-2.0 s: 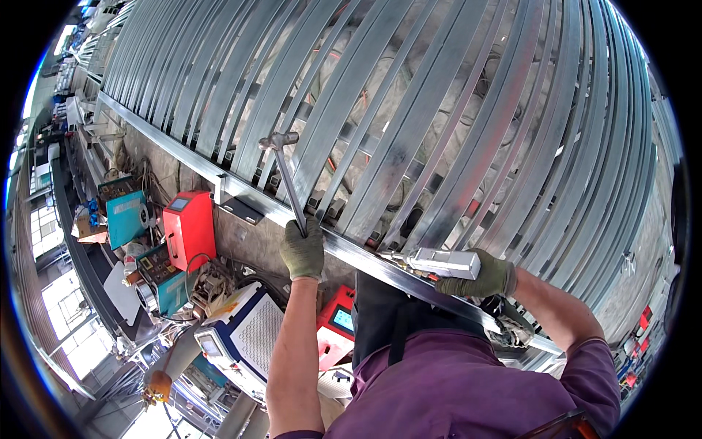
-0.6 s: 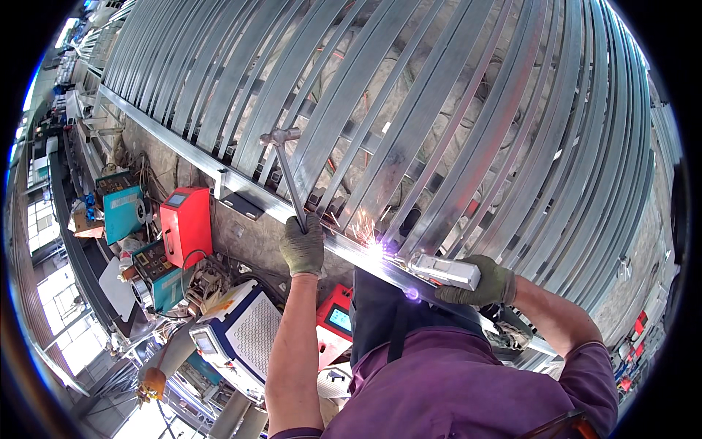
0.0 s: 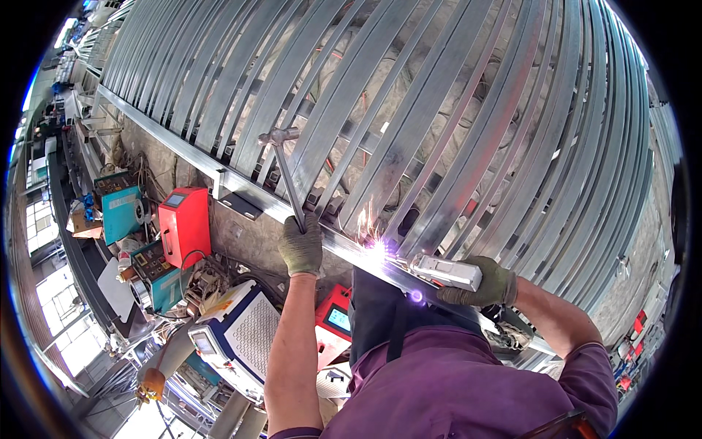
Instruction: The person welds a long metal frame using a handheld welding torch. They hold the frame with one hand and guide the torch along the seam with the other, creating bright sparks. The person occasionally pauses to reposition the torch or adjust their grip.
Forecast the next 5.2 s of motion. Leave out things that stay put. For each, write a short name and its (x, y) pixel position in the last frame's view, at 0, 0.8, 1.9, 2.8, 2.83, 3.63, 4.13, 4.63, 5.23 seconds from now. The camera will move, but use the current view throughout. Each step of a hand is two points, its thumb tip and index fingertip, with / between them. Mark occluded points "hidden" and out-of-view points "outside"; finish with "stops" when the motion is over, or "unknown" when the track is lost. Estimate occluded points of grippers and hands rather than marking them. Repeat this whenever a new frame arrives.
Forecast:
metal hammer: (287, 176) (256, 248) (320, 177) (308, 175) stops
silver handheld welding torch: (443, 272) (468, 271) (404, 229) (400, 242) (401, 242) (403, 244) (405, 245) (410, 246) (411, 247)
left hand: (311, 215)/(308, 224) (289, 268)/(288, 275) (324, 195)/(306, 201) (312, 190)/(300, 199) (312, 190)/(300, 199) (310, 188)/(299, 197) stops
right hand: (444, 300)/(446, 279) (461, 302)/(459, 280) (401, 258)/(388, 230) (397, 269)/(389, 248) (398, 269)/(389, 249) (399, 274)/(397, 254) (402, 276)/(396, 253) (406, 276)/(399, 254) (409, 279)/(402, 254)

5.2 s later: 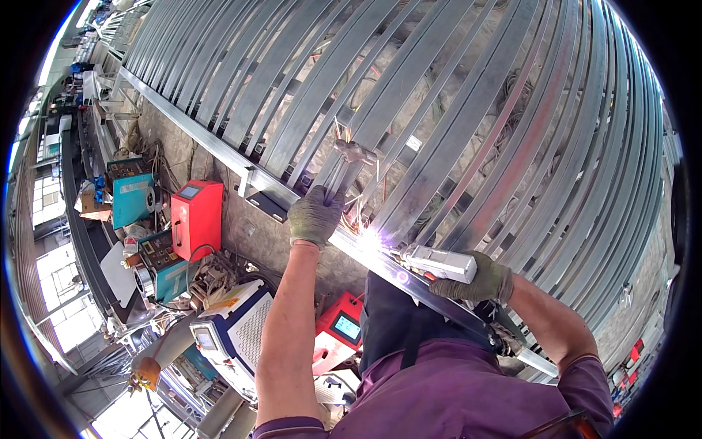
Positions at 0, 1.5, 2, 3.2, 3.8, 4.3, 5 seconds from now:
metal hammer: (339, 178) (337, 177) (337, 178) (335, 179) (334, 190) (331, 205) (332, 213)
silver handheld welding torch: (439, 263) (445, 268) (447, 270) (452, 277) (453, 300) (422, 290) (410, 241)
left hand: (342, 192)/(326, 202) (342, 191)/(324, 201) (340, 192)/(325, 201) (340, 192)/(323, 202) (340, 206)/(327, 212) (341, 225)/(326, 234) (334, 228)/(316, 234)
right hand: (435, 294)/(428, 269) (441, 299)/(436, 273) (445, 300)/(440, 277) (449, 307)/(450, 285) (439, 328)/(446, 308) (406, 319)/(417, 289) (400, 274)/(402, 252)

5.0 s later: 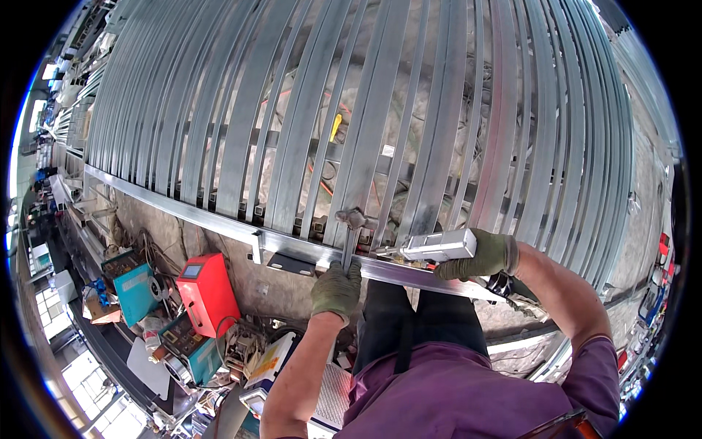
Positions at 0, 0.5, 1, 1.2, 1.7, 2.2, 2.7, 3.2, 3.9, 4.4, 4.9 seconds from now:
metal hammer: (349, 248) (349, 250) (349, 251) (349, 251) (350, 251) (350, 251) (351, 252) (309, 238) (308, 241) stops
silver handheld welding torch: (437, 247) (433, 248) (433, 253) (434, 252) (437, 254) (440, 254) (445, 259) (451, 276) (428, 237) (387, 228) (386, 238)
left hand: (358, 261)/(340, 273) (357, 264)/(341, 277) (358, 265)/(340, 274) (358, 267)/(340, 273) (358, 265)/(340, 273) (358, 265)/(340, 273) (359, 264)/(343, 275) (322, 253)/(311, 266) (316, 249)/(306, 262) (317, 254)/(309, 265) (317, 255)/(310, 266)
right hand: (440, 280)/(431, 260) (437, 280)/(427, 258) (439, 285)/(437, 261) (440, 286)/(438, 262) (443, 285)/(437, 262) (445, 285)/(441, 263) (450, 287)/(451, 270) (448, 308)/(449, 288) (429, 273)/(421, 251) (390, 259)/(376, 236) (391, 267)/(379, 243)

